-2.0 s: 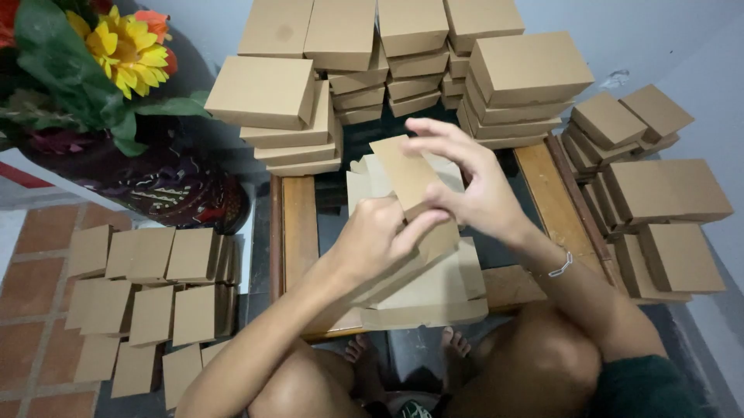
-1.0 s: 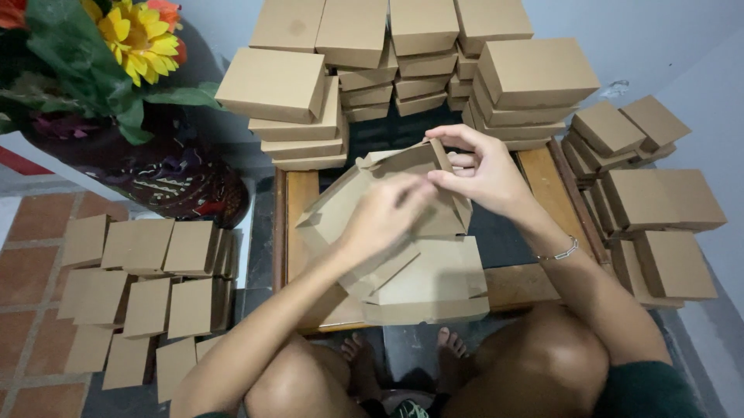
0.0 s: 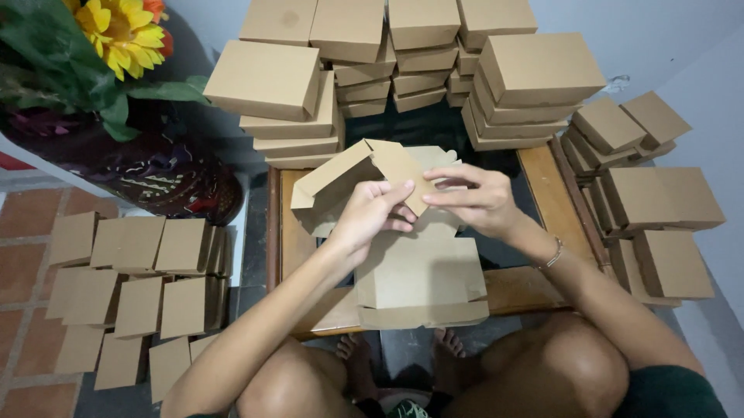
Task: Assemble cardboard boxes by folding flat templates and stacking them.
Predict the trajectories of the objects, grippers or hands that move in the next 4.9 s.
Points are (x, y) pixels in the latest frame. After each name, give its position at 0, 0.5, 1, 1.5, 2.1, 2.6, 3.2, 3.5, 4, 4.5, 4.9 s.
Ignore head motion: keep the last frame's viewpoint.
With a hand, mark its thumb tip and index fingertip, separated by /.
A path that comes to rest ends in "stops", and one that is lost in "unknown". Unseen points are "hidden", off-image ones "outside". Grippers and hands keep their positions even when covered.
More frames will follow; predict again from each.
partly folded brown cardboard box: (360, 180) (361, 179) (363, 181) (364, 178) (365, 178) (368, 177) (371, 177) (372, 176) (393, 181) (404, 198) (413, 200)
left hand: (416, 181)/(415, 203) (418, 183)/(411, 206) (411, 180)/(409, 205) (410, 180)/(409, 199) (414, 186)/(415, 187) (408, 187)/(406, 212) (411, 179)/(415, 204) (424, 222)/(402, 234) (409, 176)/(415, 181) (415, 176)/(403, 187) (416, 169)/(416, 196)
right hand: (428, 204)/(424, 198) (426, 212)/(418, 215) (420, 208)/(417, 204) (418, 209)/(412, 206) (411, 218)/(406, 218) (414, 208)/(413, 201) (405, 218)/(406, 203) (415, 204)/(418, 169) (414, 243)/(436, 173) (414, 212)/(430, 159) (429, 197)/(430, 154)

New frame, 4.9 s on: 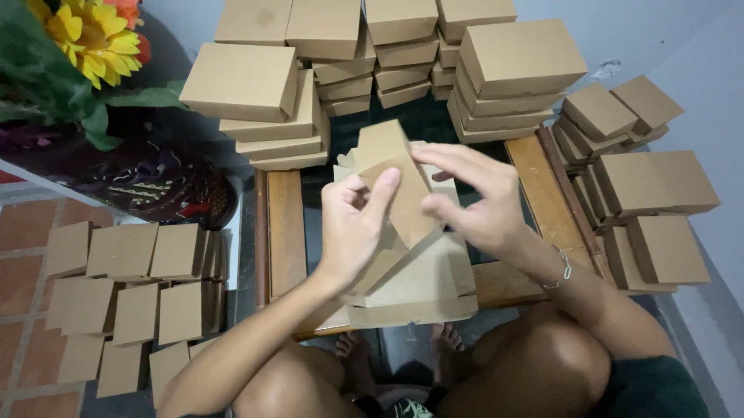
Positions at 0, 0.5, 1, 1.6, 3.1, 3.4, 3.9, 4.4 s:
partly folded brown cardboard box: (398, 203) (401, 227) (403, 234) (355, 172) (354, 203) (354, 198) (362, 190) (371, 188)
left hand: (400, 170)/(401, 198) (423, 196)/(419, 224) (421, 222)/(412, 240) (418, 230)/(419, 228) (400, 190)/(407, 182) (395, 210)/(405, 188) (407, 201)/(413, 186) (406, 198)/(416, 188)
right hand: (413, 199)/(413, 154) (416, 185)/(412, 177) (410, 203)/(406, 198) (497, 145)/(462, 89) (407, 194)/(384, 181) (404, 194)/(388, 174) (407, 192)/(400, 163) (414, 183)/(406, 163)

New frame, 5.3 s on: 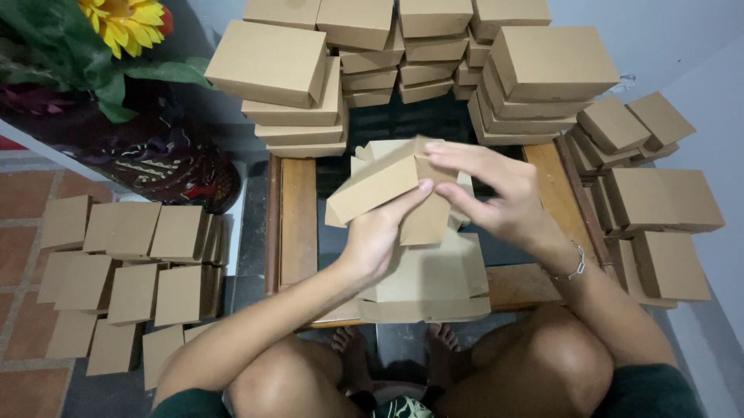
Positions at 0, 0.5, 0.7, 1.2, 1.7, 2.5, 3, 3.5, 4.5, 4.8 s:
partly folded brown cardboard box: (393, 193) (340, 170) (332, 175) (340, 171) (361, 165) (371, 156) (373, 159) (369, 145) (379, 179) (379, 176)
left hand: (432, 176)/(423, 159) (419, 211)/(421, 175) (414, 206)/(418, 173) (349, 236)/(354, 214) (396, 184)/(409, 161) (387, 179)/(398, 159) (388, 176)/(401, 158) (390, 210)/(406, 187) (407, 197)/(415, 163) (413, 184)/(424, 161)
right hand: (435, 181)/(432, 160) (424, 193)/(437, 163) (424, 190)/(431, 153) (420, 197)/(438, 178) (426, 163)/(441, 158) (427, 155)/(440, 151) (430, 150)/(443, 150) (450, 147)/(472, 96) (433, 164)/(439, 161) (436, 160)/(442, 156)

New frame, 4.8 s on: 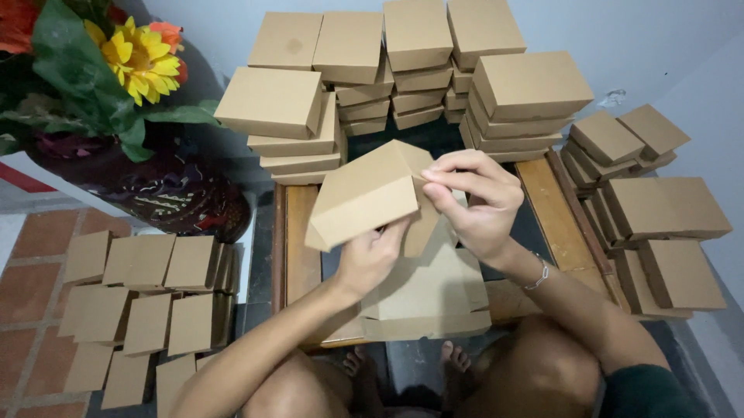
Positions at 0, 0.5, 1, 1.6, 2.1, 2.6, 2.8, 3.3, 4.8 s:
partly folded brown cardboard box: (372, 197) (383, 197) (386, 196) (385, 189) (395, 168) (392, 173) (392, 171) (424, 144) (394, 194)
left hand: (406, 204)/(415, 182) (394, 206)/(412, 189) (420, 190)/(414, 175) (404, 167)/(382, 157) (420, 202)/(422, 205) (418, 208)/(425, 211) (417, 206)/(421, 212) (309, 157)/(367, 163) (374, 167)/(403, 183)
right hand: (423, 181)/(428, 176) (431, 184)/(436, 180) (428, 174)/(429, 171) (394, 241)/(420, 142) (409, 210)/(444, 117) (405, 214)/(427, 140) (408, 213)/(423, 155) (425, 197)/(465, 136) (408, 192)/(415, 171)

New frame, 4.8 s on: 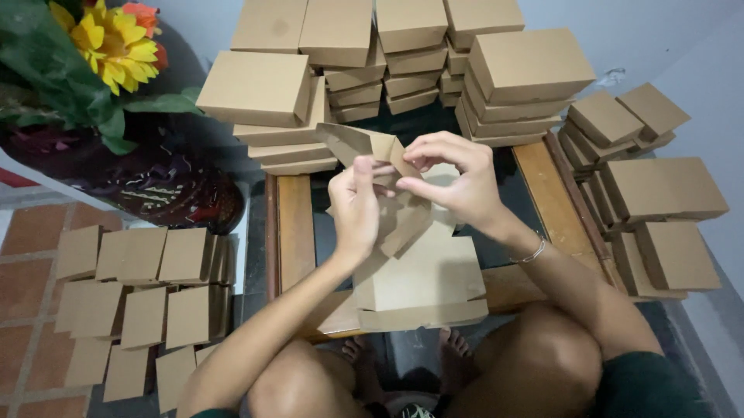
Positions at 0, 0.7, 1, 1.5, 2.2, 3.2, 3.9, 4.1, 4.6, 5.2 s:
partly folded brown cardboard box: (384, 180) (376, 163) (338, 182) (359, 182) (361, 184) (372, 190) (368, 190) (368, 190) (363, 189) (358, 186)
left hand: (362, 152)/(394, 168) (373, 153)/(366, 148) (396, 160)/(391, 156) (406, 164)/(403, 160) (397, 162)/(393, 156) (400, 169)/(401, 167) (401, 173)/(402, 172) (401, 174)/(401, 172) (397, 171)/(398, 171) (405, 173)/(400, 169)
right hand: (398, 177)/(405, 155) (399, 173)/(398, 151) (402, 171)/(400, 150) (409, 168)/(411, 151) (412, 159)/(409, 150) (413, 161)/(417, 161) (413, 161)/(415, 161) (414, 162)/(418, 160) (410, 166)/(413, 161) (408, 169)/(412, 164)

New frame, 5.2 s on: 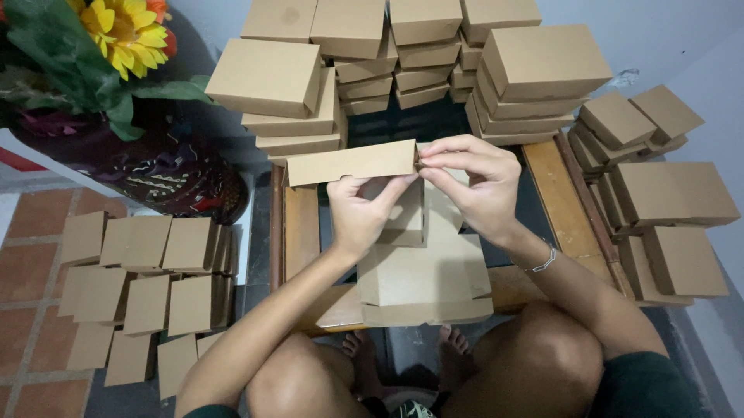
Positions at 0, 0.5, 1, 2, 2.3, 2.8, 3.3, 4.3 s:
partly folded brown cardboard box: (367, 181) (367, 181) (364, 183) (396, 174) (394, 169) (381, 176) (358, 188) (372, 186)
left hand: (415, 169)/(411, 165) (407, 169)/(404, 169) (407, 174)/(400, 163) (391, 152)/(403, 162) (431, 163)/(418, 186) (442, 225)/(427, 232) (440, 244)/(414, 212) (429, 184)/(429, 177)
right hand: (419, 165)/(424, 160) (418, 175)/(426, 171) (414, 177)/(420, 174) (416, 176)/(401, 180) (419, 182)/(409, 191) (442, 180)/(465, 120) (425, 206)/(415, 168) (436, 180)/(426, 180)

